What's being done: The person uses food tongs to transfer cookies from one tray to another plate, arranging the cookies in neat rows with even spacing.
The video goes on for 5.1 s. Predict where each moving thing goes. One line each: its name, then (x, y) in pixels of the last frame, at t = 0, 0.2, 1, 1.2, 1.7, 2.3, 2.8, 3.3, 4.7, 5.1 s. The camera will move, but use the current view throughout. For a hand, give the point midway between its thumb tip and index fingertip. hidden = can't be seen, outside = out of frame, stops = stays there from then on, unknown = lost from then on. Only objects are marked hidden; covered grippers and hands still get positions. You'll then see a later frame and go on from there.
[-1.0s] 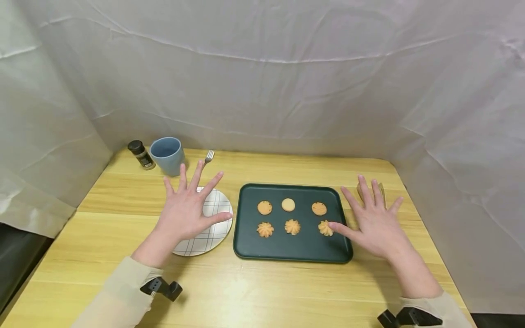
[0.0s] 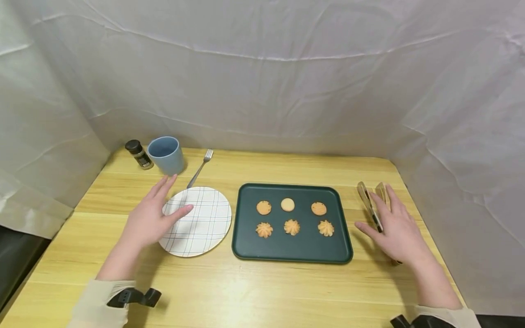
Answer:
metal food tongs: (378, 213) (378, 213) (378, 213) (378, 213) (371, 211) (370, 207) (361, 202) (348, 197) (325, 210) (330, 213)
left hand: (184, 189) (179, 191) (168, 203) stops
right hand: (365, 206) (369, 205) (377, 207) (378, 207) (379, 208) (377, 208) (373, 204) (363, 200) (340, 211) (344, 215)

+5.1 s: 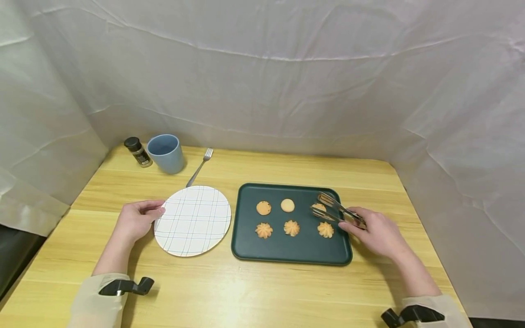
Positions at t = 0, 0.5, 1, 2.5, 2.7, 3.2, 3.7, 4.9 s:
metal food tongs: (343, 215) (344, 216) (345, 216) (345, 215) (345, 215) (339, 212) (327, 209) (290, 207)
round golden cookie: (318, 210) (318, 210) (319, 208) (320, 207) (320, 206) (313, 204) (301, 202) (265, 205)
right hand: (344, 217) (347, 217) (347, 219) (349, 218) (349, 217) (344, 215) (333, 212) (296, 212)

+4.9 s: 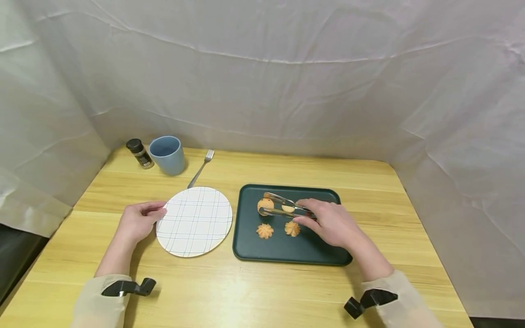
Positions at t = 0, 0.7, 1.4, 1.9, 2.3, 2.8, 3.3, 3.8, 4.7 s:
metal food tongs: (291, 208) (264, 208) (249, 208) (245, 209) (243, 207) (243, 208) (249, 206) (270, 207) (308, 210)
round golden cookie: (266, 206) (239, 207) (225, 208) (222, 209) (219, 208) stops
right hand: (297, 212) (269, 212) (253, 211) (249, 210) (245, 208) (245, 209) (252, 208) (274, 210) (311, 212)

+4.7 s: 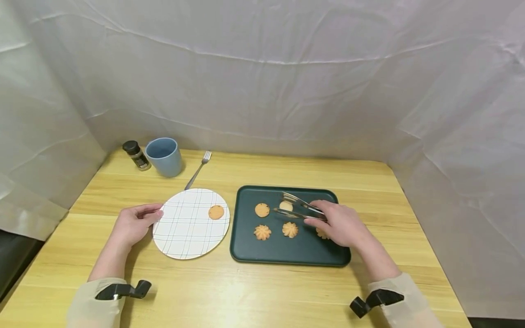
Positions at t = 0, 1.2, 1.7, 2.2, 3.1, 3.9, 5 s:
metal food tongs: (305, 210) (309, 210) (308, 209) (307, 207) (283, 202) (260, 204) (231, 208)
round pale cookie: (285, 208) (284, 207) (284, 206) (283, 203) (256, 200) (233, 204) (206, 209)
right hand: (309, 212) (313, 212) (311, 211) (311, 209) (286, 205) (263, 208) (235, 210)

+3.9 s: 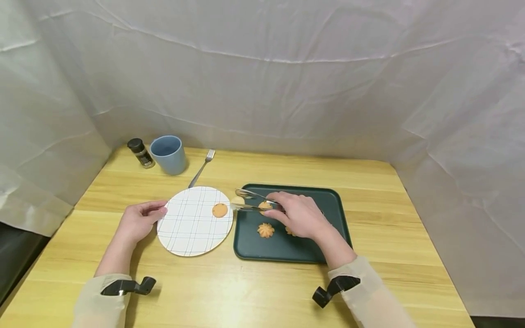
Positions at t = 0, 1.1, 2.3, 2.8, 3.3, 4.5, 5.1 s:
metal food tongs: (263, 202) (235, 206) (224, 208) (224, 208) (234, 206) (280, 206) (287, 210)
round pale cookie: (237, 202) (210, 207) (201, 208) stops
right hand: (267, 206) (239, 208) (227, 208) (228, 208) (240, 206) (283, 209) (290, 212)

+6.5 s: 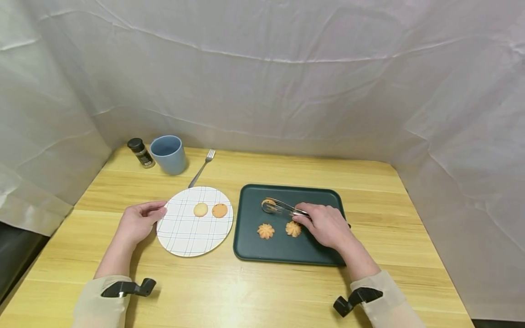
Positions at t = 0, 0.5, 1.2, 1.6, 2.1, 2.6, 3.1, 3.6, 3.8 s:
metal food tongs: (290, 210) (292, 210) (276, 201) (263, 197) (245, 196) (223, 200) (207, 201) (200, 204) (199, 204)
ridged golden cookie: (268, 205) (270, 205) (253, 196) hidden hidden hidden (185, 206) (178, 211) (179, 211)
right hand: (295, 214) (296, 214) (281, 204) (266, 202) (250, 199) (230, 204) (213, 204) (206, 207) (205, 207)

